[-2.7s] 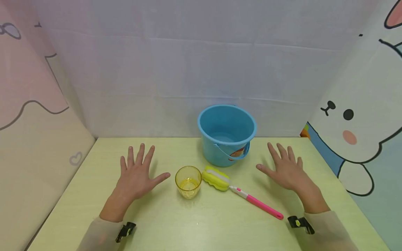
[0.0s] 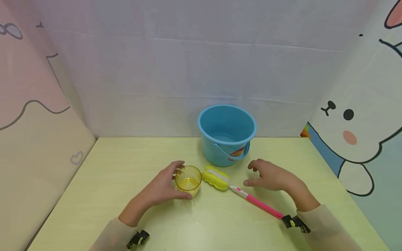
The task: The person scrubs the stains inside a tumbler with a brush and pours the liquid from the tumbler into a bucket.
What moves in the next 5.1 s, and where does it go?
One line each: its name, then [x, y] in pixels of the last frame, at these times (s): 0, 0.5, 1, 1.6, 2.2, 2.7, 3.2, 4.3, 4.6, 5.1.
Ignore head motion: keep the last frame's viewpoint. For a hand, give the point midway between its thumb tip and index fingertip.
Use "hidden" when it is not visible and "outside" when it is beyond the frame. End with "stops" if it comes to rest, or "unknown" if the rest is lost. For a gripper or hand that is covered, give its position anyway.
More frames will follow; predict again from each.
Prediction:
yellow transparent tumbler: [188, 181] [189, 181] [188, 181] [188, 181] [188, 181] [188, 181] [190, 182] [201, 192] [204, 193] [209, 194]
yellow sponge brush with pink handle: [241, 192] [241, 192] [241, 190] [242, 180] [244, 174] [249, 169] [249, 165] [240, 163] [237, 166] [227, 171]
left hand: [187, 179] [188, 181] [188, 181] [187, 181] [187, 182] [187, 182] [189, 183] [201, 189] [204, 191] [209, 193]
right hand: [245, 177] [244, 196] [245, 197] [246, 184] [251, 178] [258, 174] [259, 170] [252, 161] [249, 161] [237, 165]

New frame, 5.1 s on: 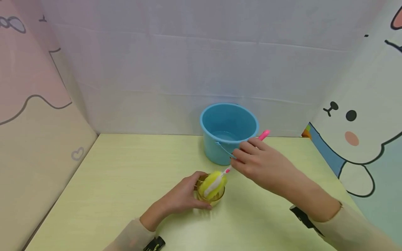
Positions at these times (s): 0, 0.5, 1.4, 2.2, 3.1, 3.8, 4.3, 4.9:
yellow sponge brush with pink handle: [229, 169] [220, 172] [220, 174] [217, 172] [220, 176] [219, 172] [224, 168] [226, 169]
right hand: [239, 164] [226, 166] [227, 166] [224, 166] [228, 170] [227, 164] [232, 162] [235, 165]

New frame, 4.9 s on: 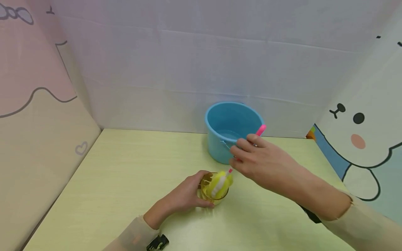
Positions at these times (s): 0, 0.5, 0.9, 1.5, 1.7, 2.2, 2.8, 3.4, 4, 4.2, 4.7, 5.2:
yellow sponge brush with pink handle: [231, 169] [229, 170] [226, 168] [228, 163] [229, 162] [234, 162] [239, 167] [239, 169] [232, 168] [230, 166] [230, 163] [233, 160]
right hand: [240, 164] [237, 165] [233, 162] [237, 159] [238, 158] [243, 159] [246, 160] [248, 164] [242, 163] [240, 161] [240, 159] [244, 156]

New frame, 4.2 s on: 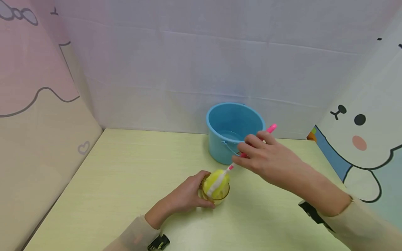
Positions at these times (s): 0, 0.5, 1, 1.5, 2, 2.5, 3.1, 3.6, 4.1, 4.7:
yellow sponge brush with pink handle: [232, 167] [231, 164] [234, 160] [241, 160] [248, 160] [255, 161] [261, 164] [262, 166] [264, 166] [270, 165]
right hand: [242, 162] [242, 160] [245, 156] [251, 156] [257, 156] [268, 159] [273, 162] [274, 167] [274, 167] [279, 167]

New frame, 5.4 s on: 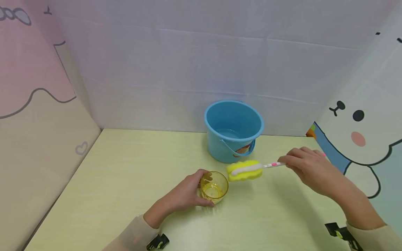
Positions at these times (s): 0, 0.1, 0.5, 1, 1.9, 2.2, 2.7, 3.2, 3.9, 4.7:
yellow sponge brush with pink handle: [274, 165] [275, 165] [276, 168] [274, 173] [271, 179] [269, 181] stops
right hand: [282, 167] [283, 168] [284, 171] [280, 175] [276, 181] [274, 182] [273, 183] [271, 184] [271, 164] [267, 129]

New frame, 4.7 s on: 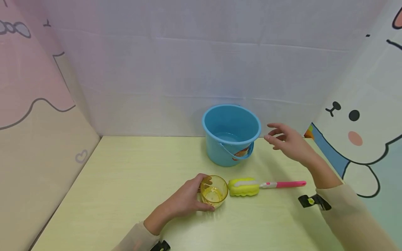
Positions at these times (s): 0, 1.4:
right hand: [265, 131] [254, 116]

